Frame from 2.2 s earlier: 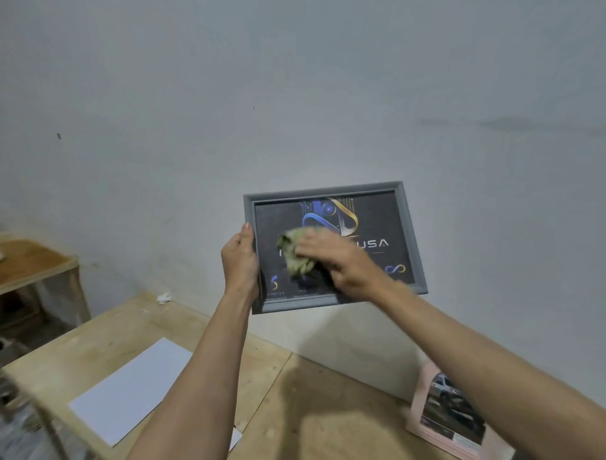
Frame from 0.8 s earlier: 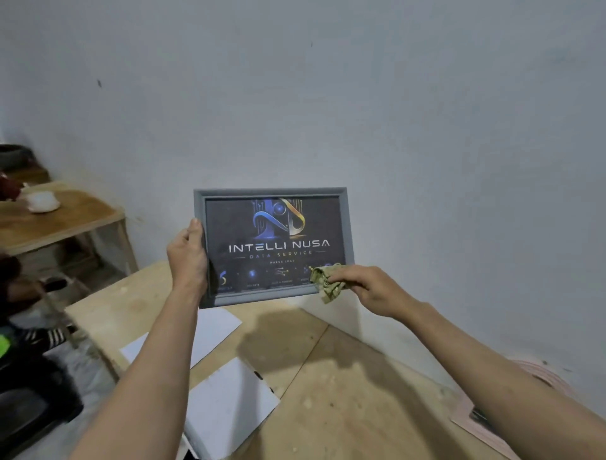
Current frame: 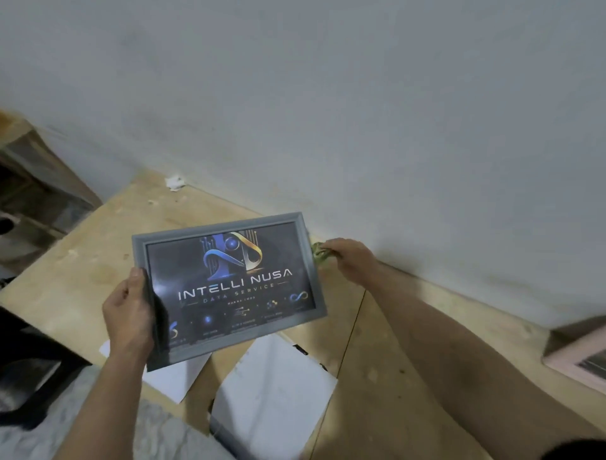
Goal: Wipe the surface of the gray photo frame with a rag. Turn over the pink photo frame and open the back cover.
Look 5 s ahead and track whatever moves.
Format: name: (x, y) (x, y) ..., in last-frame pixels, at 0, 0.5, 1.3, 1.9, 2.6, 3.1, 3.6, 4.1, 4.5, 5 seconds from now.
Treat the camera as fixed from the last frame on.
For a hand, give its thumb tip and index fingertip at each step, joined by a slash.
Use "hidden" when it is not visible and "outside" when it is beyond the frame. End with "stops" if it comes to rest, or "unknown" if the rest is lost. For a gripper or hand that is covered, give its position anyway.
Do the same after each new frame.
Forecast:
gray rectangular photo frame: (232, 287) (246, 280) (473, 273) (463, 290) (457, 295) (467, 293) (475, 296) stops
green rag: (321, 252) hidden hidden (332, 264) stops
pink arched photo frame: (582, 360) (582, 360) (582, 360) (582, 360) (582, 360) outside outside outside outside (504, 438)
left hand: (141, 267)/(151, 288) (159, 263)/(168, 281) (418, 274)/(419, 266) (414, 266)/(412, 259) (412, 268)/(407, 262) (600, 303)/(596, 301) outside outside outside (480, 425)/(491, 431)
right hand: (339, 256)/(325, 250) (320, 253)/(312, 249) outside (561, 325)/(563, 330) (542, 328)/(544, 333) outside outside outside outside outside

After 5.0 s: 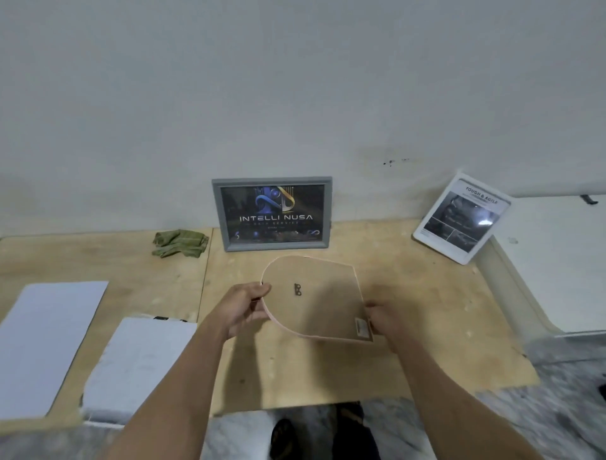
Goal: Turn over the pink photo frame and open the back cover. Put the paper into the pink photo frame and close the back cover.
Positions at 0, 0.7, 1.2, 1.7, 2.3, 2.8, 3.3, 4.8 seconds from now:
pink arched photo frame: (316, 300) (302, 349) (303, 350) (305, 351) (302, 353) stops
brown arched backing board: (316, 300) (294, 346) (293, 343) (289, 345) (271, 349) (352, 330) (427, 334) (422, 343)
arched paper printed with car dashboard photos: hidden hidden hidden hidden (318, 347) (318, 347) (318, 347) (303, 349)
left hand: (268, 290)/(277, 290) (248, 340)/(252, 351) (244, 343)/(251, 334) (245, 338)/(246, 338) (220, 340)/(224, 337) (297, 327)/(305, 313) (363, 335)/(363, 322) (259, 348)/(258, 345)
right hand: (367, 313)/(356, 313) (343, 356)/(344, 354) (344, 356)/(344, 350) (356, 361)/(342, 348) (350, 358)/(343, 340) (405, 331)/(402, 328) (465, 347)/(465, 340) (339, 363)/(346, 343)

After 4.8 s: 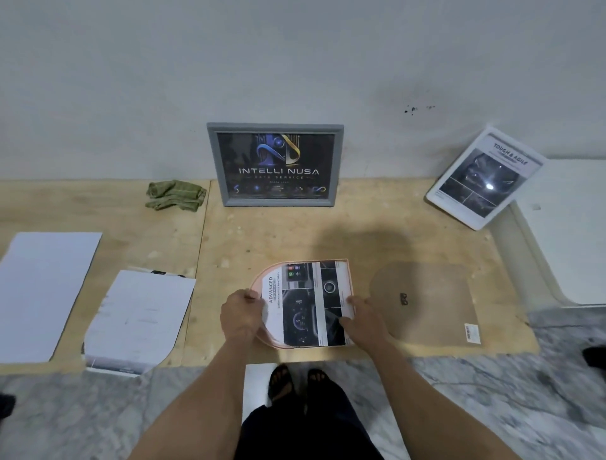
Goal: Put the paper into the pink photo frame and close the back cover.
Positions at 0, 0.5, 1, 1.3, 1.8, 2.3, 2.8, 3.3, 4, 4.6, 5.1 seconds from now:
arched paper printed with car dashboard photos: (306, 304) (307, 304) (288, 289) (221, 279) (49, 294) (28, 299) (29, 305) stops
arched paper with pickup truck photo: (139, 320) (139, 320) (139, 320) (139, 320) (139, 320) (139, 320) (135, 316) (134, 320) (284, 276) (308, 303) (306, 304)
left hand: (260, 300)/(259, 297) (260, 300)/(258, 294) (237, 308)/(241, 306) (182, 326)/(184, 325) (14, 355)/(14, 353) outside (70, 358)/(69, 373) (96, 378)/(94, 380) (231, 286)/(228, 285) (259, 299)/(258, 294) (260, 299)/(259, 301)
right hand: (341, 317)/(349, 298) (349, 317)/(351, 301) (342, 292)/(342, 296) (281, 276)/(285, 280) (102, 262)/(108, 263) (61, 258)/(66, 254) (136, 275)/(141, 269) (159, 285)/(159, 286) (321, 266)/(325, 270) (349, 302)/(352, 299) (345, 298)/(348, 292)

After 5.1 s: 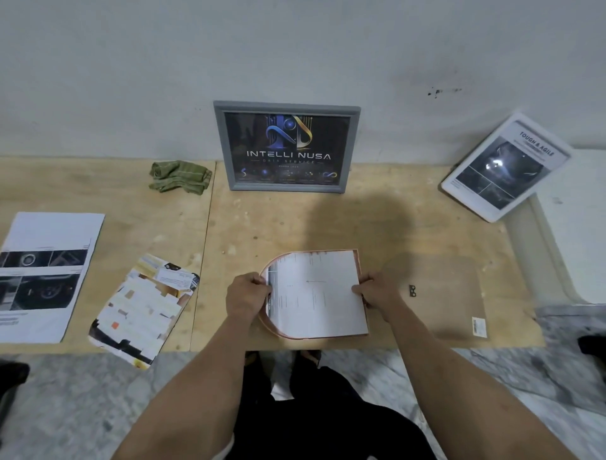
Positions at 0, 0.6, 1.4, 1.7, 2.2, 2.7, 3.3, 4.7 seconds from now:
pink arched photo frame: (312, 294) (312, 294) (312, 294) (312, 294) (312, 294) (312, 294) (312, 294) (309, 257)
brown arched backing board: (435, 295) (435, 295) (435, 295) (435, 295) (450, 287) (439, 275) (315, 281) (306, 261)
left hand: (269, 289)/(267, 290) (266, 282)/(267, 279) (278, 257)/(286, 261) (343, 264)/(345, 269) (399, 268)/(395, 278) (381, 260)/(383, 256) (260, 283)/(263, 278) (270, 280)/(268, 247)
right hand: (355, 290)/(358, 285) (354, 281)/(351, 272) (353, 275)/(352, 272) (401, 282)/(395, 281) (488, 293)/(488, 293) (488, 283)/(484, 275) (370, 281)/(366, 272) (339, 290)/(347, 258)

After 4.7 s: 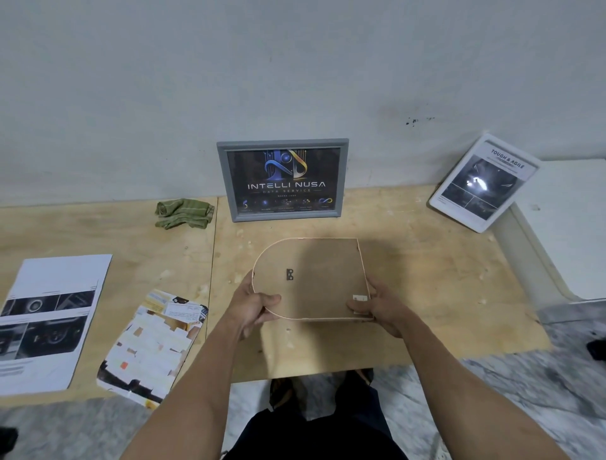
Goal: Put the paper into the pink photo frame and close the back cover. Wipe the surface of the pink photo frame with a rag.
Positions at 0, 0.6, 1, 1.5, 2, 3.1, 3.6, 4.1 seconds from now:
green rag: (185, 213) (185, 213) (185, 213) (185, 213) (185, 213) (172, 213) (168, 187) (115, 188)
pink arched photo frame: (312, 280) (298, 258) (260, 225) (218, 248) (158, 295) (134, 273) (138, 263) (146, 254)
brown arched backing board: (312, 280) (296, 261) (256, 233) hidden hidden hidden hidden hidden
arched paper with pickup truck photo: hidden hidden hidden (216, 243) (157, 290) (133, 272) (136, 262) (145, 251)
left hand: (278, 303)/(274, 271) (255, 276)/(242, 255) (214, 208)/(233, 230) (186, 289)/(196, 277) (113, 343)/(114, 326) (96, 296)/(96, 287) (98, 287)/(99, 277) (88, 290)/(88, 278)
right hand: (345, 307)/(350, 276) (339, 242)/(338, 241) (278, 225)/(273, 218) (270, 216)/(276, 225) (214, 254)/(219, 277) (182, 207)/(186, 208) (157, 181)/(160, 189) (128, 180)/(108, 168)

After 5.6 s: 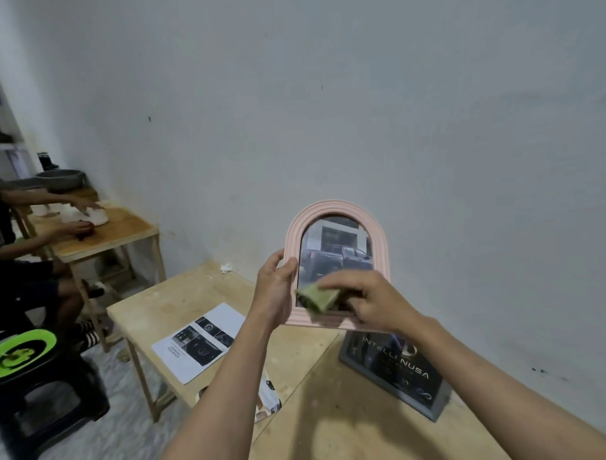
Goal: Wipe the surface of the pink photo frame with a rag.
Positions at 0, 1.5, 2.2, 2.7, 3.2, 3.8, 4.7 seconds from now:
green rag: (318, 298) (339, 287) (334, 266) (360, 203) (313, 271) (358, 182) (324, 284)
pink arched photo frame: (336, 264) (343, 251) (350, 249) (367, 255) (352, 246) (372, 240) (358, 229)
arched paper with pickup truck photo: (335, 261) (343, 248) (349, 244) (360, 254) (351, 242) (371, 239) (358, 227)
left hand: (296, 261)/(301, 254) (300, 250)/(302, 238) (304, 245)/(309, 234) (322, 243)/(327, 231) (300, 237)/(310, 234) (324, 233)/(324, 227) (312, 226)/(310, 219)
right hand: (348, 297)/(320, 280) (369, 294)/(338, 262) (361, 271)/(330, 241) (366, 222)/(373, 185) (328, 278)/(306, 250) (380, 205)/(359, 179) (341, 299)/(319, 284)

